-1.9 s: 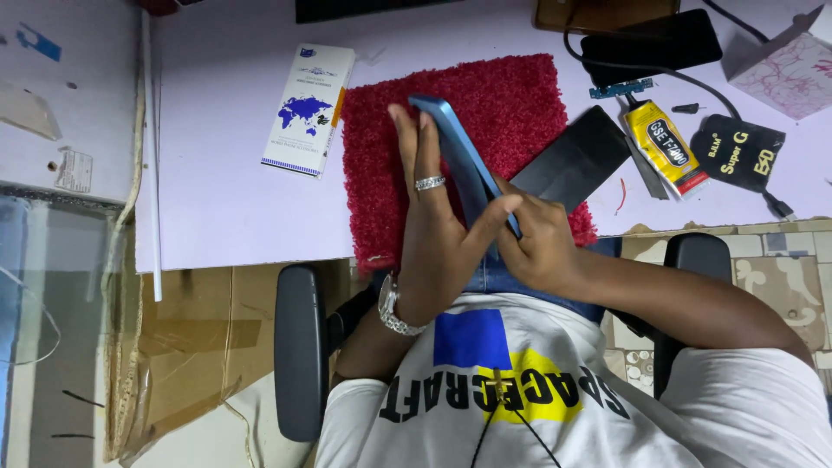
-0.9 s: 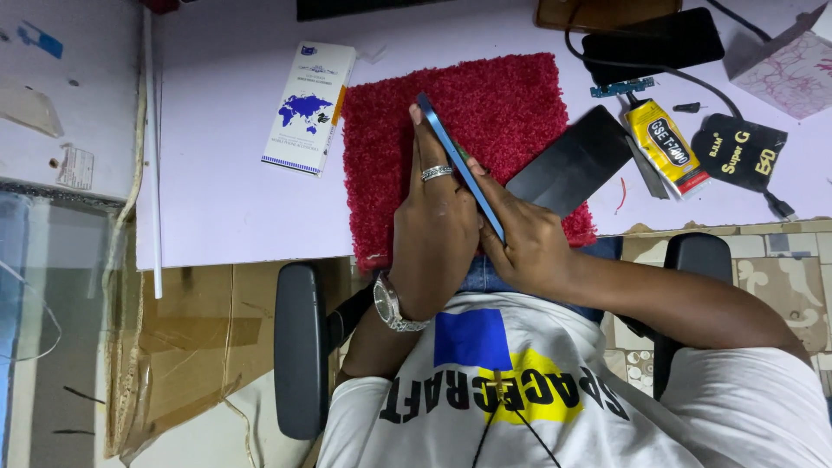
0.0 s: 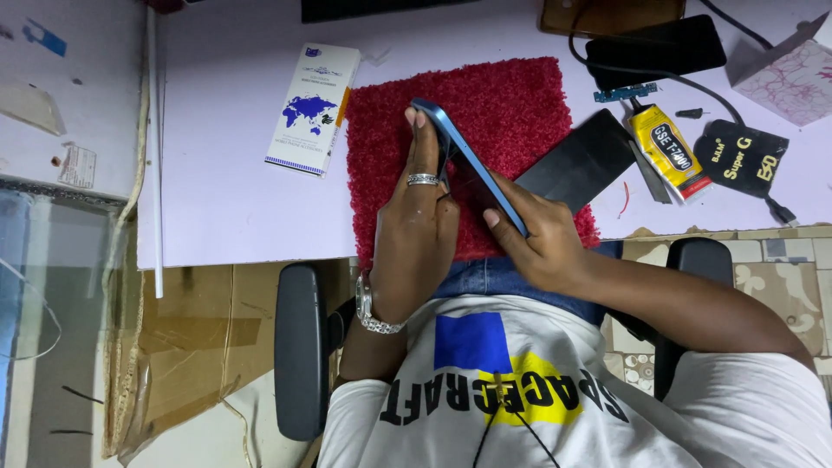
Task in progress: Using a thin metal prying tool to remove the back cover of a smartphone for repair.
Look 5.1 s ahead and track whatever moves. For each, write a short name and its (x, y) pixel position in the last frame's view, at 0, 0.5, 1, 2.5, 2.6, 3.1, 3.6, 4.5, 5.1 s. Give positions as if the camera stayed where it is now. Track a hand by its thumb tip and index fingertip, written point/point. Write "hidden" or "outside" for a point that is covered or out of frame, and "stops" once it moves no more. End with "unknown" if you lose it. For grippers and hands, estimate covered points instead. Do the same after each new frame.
blue smartphone: (472, 166) (475, 170) (460, 185) (463, 209) (465, 209) (474, 210) (514, 168) (481, 227) (498, 233)
blue phone back cover: (445, 169) (442, 191) (455, 205) (452, 235) (452, 234) (452, 231) (487, 184) (472, 213) (491, 210)
left hand: (437, 196)/(423, 113) (428, 198)/(421, 120) (463, 181)/(385, 103) (451, 186)/(410, 115) (448, 187)/(407, 116) (453, 185)/(409, 113) (451, 190)/(405, 114) (502, 263)/(449, 199) (515, 268)/(484, 207)
right hand: (488, 213)/(480, 171) (492, 212)/(481, 172) (490, 226)/(482, 183) (491, 249)/(476, 205) (492, 248)/(478, 203) (496, 241)/(480, 200) (521, 216)/(505, 189) (492, 264)/(493, 223) (513, 243)/(503, 214)

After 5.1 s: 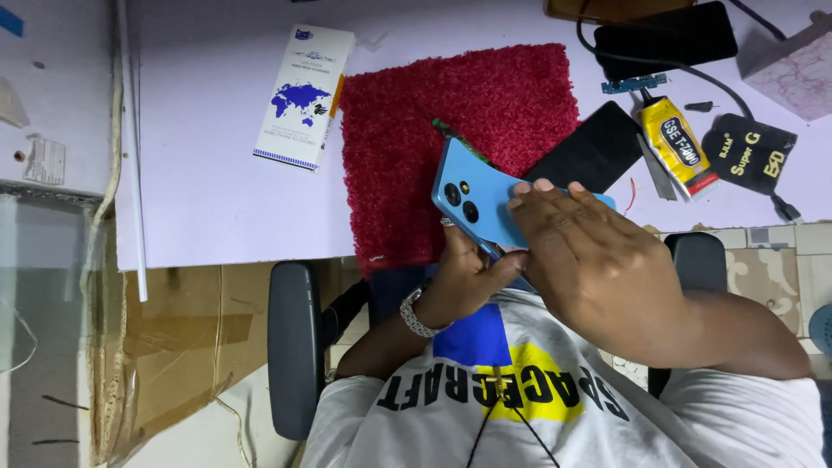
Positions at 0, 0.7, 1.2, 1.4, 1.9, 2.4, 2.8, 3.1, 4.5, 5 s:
blue smartphone: (507, 227) (505, 228) (507, 221) (505, 223) (501, 229) (505, 231) (509, 237) (513, 235) (524, 211) (530, 184)
blue phone back cover: (501, 204) (502, 197) (509, 198) (505, 199) (501, 196) (501, 194) (505, 198) (509, 193) (490, 243) (490, 191)
left hand: (522, 263)/(490, 199) (521, 278)/(495, 184) (543, 277)/(520, 194) (536, 273)/(516, 189) (528, 271)/(506, 186) (521, 271)/(495, 186) (524, 274)/(508, 186) (523, 274)/(507, 188) (509, 209)/(476, 127) (444, 195)/(426, 115)
right hand: (527, 240)/(517, 210) (538, 245)/(515, 202) (527, 240)/(516, 201) (527, 240)/(508, 203) (527, 243)/(514, 206) (532, 247)/(521, 217) (536, 253)/(528, 224) (542, 256)/(538, 230) (508, 255)/(468, 192) (501, 211)/(489, 118)

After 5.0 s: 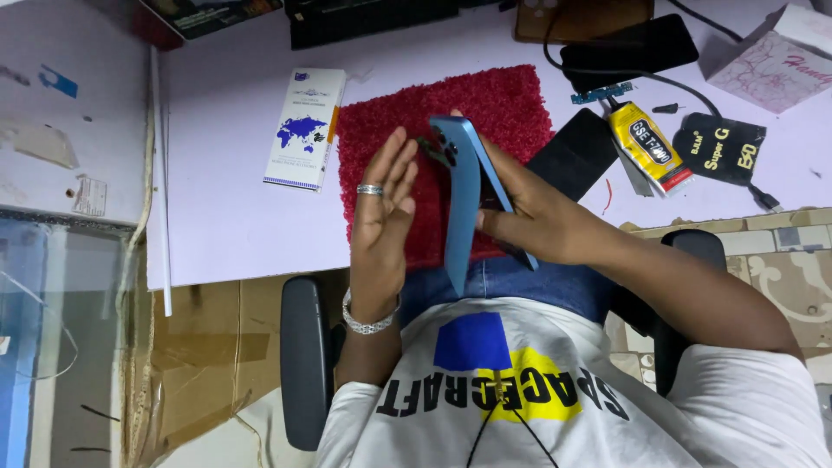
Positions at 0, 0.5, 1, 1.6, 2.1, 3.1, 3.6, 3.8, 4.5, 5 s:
blue smartphone: (497, 192) (475, 201) (470, 201) (470, 203) (479, 203) (469, 211) (476, 203) (478, 201) (490, 199) (497, 198)
blue phone back cover: (462, 202) (445, 203) (444, 199) stops
left hand: (418, 207)/(397, 139) (462, 205)/(433, 136) (454, 195)/(439, 145) (438, 207)/(430, 147) (437, 208)/(431, 150) (443, 208)/(438, 144) (436, 203)/(436, 147) (434, 203)/(435, 146) (436, 203)/(435, 141) (433, 210)/(440, 141)
right hand: (473, 219)/(455, 137) (462, 229)/(459, 139) (469, 243)/(462, 148) (483, 244)/(455, 154) (494, 244)/(454, 153) (472, 257)/(462, 162) (491, 251)/(459, 155) (496, 248)/(453, 152) (511, 241)/(457, 152) (517, 238)/(460, 158)

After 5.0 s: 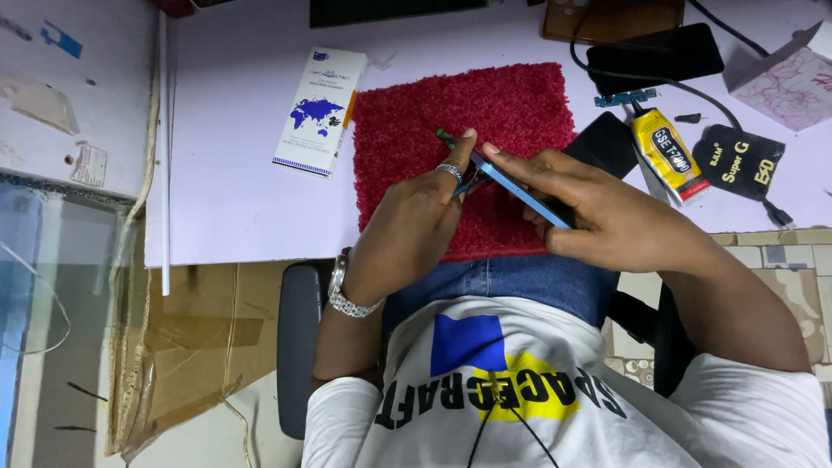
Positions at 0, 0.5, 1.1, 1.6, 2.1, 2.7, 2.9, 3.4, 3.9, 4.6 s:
blue smartphone: (521, 194) (526, 191) (531, 191) (536, 191) (542, 190) (558, 169) (555, 165) (532, 190) stops
blue phone back cover: (465, 186) (466, 186) (466, 184) (467, 184) (468, 185) (459, 196) (465, 194) (472, 198) (469, 201) (459, 204)
left hand: (452, 203)/(467, 132) (452, 202)/(470, 133) (450, 201)/(470, 134) (453, 199)/(475, 134) (454, 194)/(484, 136) (472, 177)/(486, 117) (479, 175)/(487, 133) (495, 171)/(489, 117) (492, 173)/(487, 123) (481, 165)/(486, 125)
right hand: (538, 236)/(488, 150) (549, 235)/(494, 148) (555, 232)/(501, 152) (562, 229)/(500, 149) (574, 227)/(509, 151) (584, 214)/(537, 136) (584, 215)/(532, 129) (540, 235)/(521, 143) (540, 236)/(518, 139) (551, 235)/(516, 145)

